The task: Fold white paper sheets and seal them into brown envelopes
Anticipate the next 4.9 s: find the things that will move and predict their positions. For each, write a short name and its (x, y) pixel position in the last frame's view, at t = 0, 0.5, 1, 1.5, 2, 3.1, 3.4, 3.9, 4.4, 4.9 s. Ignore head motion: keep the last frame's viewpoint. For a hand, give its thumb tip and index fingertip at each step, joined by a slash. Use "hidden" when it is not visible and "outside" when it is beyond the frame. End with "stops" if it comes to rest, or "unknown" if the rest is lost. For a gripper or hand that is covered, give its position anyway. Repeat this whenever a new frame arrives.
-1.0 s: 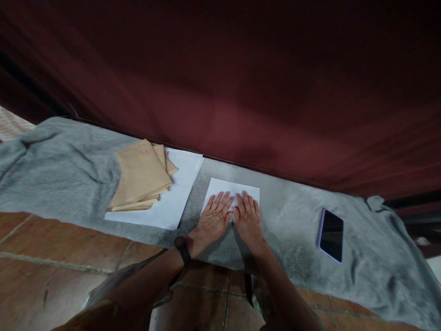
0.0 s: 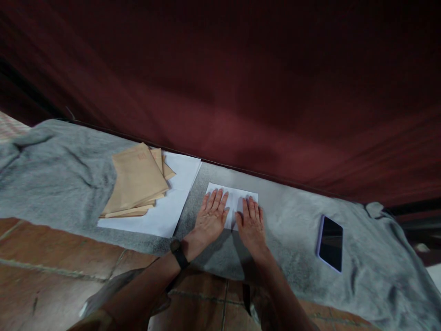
folded white paper sheet: (232, 207) (231, 206) (232, 206) (232, 206) (232, 207) (226, 217) (223, 224) (229, 210) stops
left hand: (225, 211)/(226, 196) (224, 207)/(223, 193) (229, 204)/(230, 191) (226, 200)/(225, 187) (221, 200)/(216, 186) (224, 209)/(230, 202) (215, 225)/(228, 224) (212, 223)/(212, 222) (211, 215)/(207, 196) (210, 215)/(209, 195)
right hand: (239, 215)/(243, 201) (242, 213)/(246, 200) (238, 210)/(241, 197) (237, 205)/(240, 193) (254, 207)/(259, 202) (229, 248)/(219, 241) (231, 256)/(220, 244) (246, 224)/(244, 218) (244, 218)/(248, 207) (242, 217)/(247, 206)

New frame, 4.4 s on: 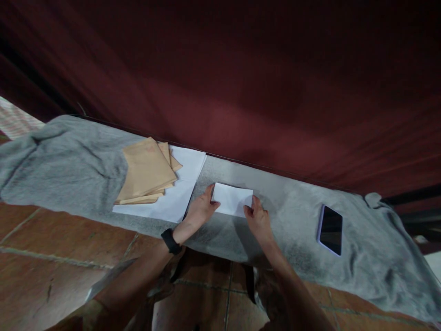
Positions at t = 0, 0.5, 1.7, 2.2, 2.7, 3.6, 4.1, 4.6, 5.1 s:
folded white paper sheet: (232, 200) (232, 200) (235, 200) (234, 200) (232, 199) (232, 200) (246, 186) (247, 203) (243, 201)
left hand: (216, 204)/(212, 186) (215, 204)/(214, 185) (213, 204)/(216, 183) (213, 203)/(218, 186) (239, 220)/(241, 203) (238, 226)/(235, 204) (238, 209)/(234, 186) (238, 208)/(237, 189) (252, 220)/(248, 198)
right hand: (247, 207)/(251, 197) (245, 206)/(250, 195) (247, 207)/(246, 207) (247, 208)/(250, 198) (247, 207)/(251, 196) (248, 209)/(252, 198) (262, 198)/(263, 200) (233, 220)/(229, 208) (243, 215)/(240, 197)

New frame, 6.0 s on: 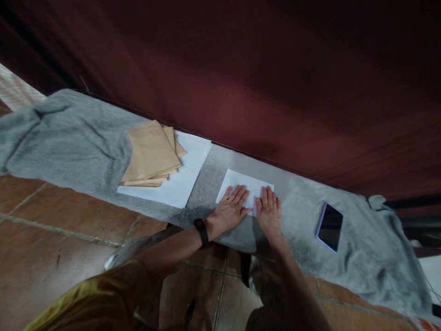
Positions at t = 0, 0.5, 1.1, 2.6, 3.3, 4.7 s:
left hand: (248, 210)/(249, 194) (236, 203)/(233, 186) (242, 202)/(249, 187) (245, 191)/(248, 179) (239, 186)/(234, 173) (238, 211)/(239, 193)
right hand: (258, 202)/(262, 189) (263, 204)/(269, 192) (243, 198)/(247, 186) (248, 191)/(251, 181) (254, 191)/(264, 182) (247, 206)/(254, 193)

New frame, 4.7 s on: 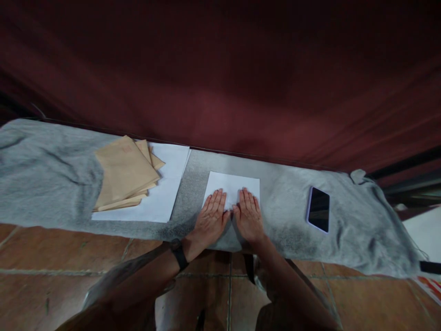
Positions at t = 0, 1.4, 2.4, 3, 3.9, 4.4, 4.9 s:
left hand: (226, 213)/(225, 195) (227, 191)/(226, 178) (218, 183)/(218, 176) (205, 188)/(201, 190) (214, 197)/(216, 194) (214, 200)/(210, 186) (226, 208)/(231, 196)
right hand: (236, 207)/(241, 192) (234, 190)/(237, 178) (232, 204)/(236, 190) (243, 216)/(230, 198) (247, 204)/(251, 192) stops

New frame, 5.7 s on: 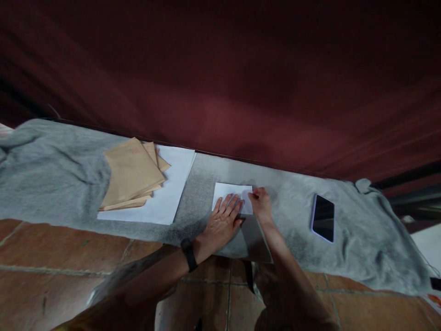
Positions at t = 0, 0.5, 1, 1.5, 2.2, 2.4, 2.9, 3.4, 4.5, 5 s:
left hand: (240, 220)/(242, 203) (242, 225)/(243, 207) (236, 226)/(242, 209) (232, 228)/(226, 205) (236, 210)/(241, 192) (233, 207)/(237, 191) (229, 203)/(224, 187) (228, 201)/(222, 186) (252, 234)/(250, 212) (236, 213)/(238, 197)
right hand: (251, 194)/(251, 193) (252, 193)/(251, 190) (229, 214)/(232, 199) (240, 219)/(246, 203) (244, 199)/(241, 188) (232, 200)/(232, 188) (237, 202)/(244, 189) (242, 203)/(250, 190) (246, 203)/(246, 191) (245, 201)/(246, 187)

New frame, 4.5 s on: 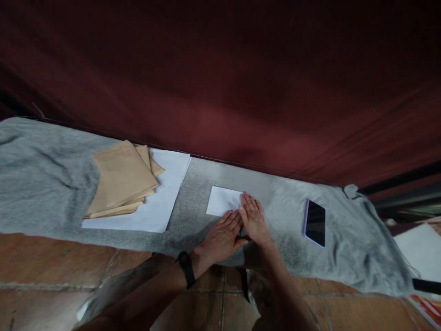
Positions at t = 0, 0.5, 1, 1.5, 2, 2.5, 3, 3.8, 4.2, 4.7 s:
folded white paper sheet: (227, 203) (226, 202) (229, 203) (230, 204) (231, 204) (229, 202) (228, 204) (239, 199) (234, 203) (232, 206)
left hand: (248, 241)/(246, 218) (232, 220)/(233, 203) (227, 208)/(222, 192) (229, 211)/(221, 193) (230, 211)/(222, 194) (224, 209)/(221, 194) (215, 202)/(215, 188) (222, 199)/(225, 192) (220, 201)/(217, 203) (215, 210)/(213, 205)
right hand: (241, 209)/(241, 196) (241, 207)/(242, 192) (233, 213)/(238, 197) (239, 215)/(244, 198) (248, 213)/(248, 201) (234, 219)/(235, 204) (230, 221)/(234, 204) (253, 205)/(251, 204) (256, 201)/(256, 193) (227, 217)/(229, 202)

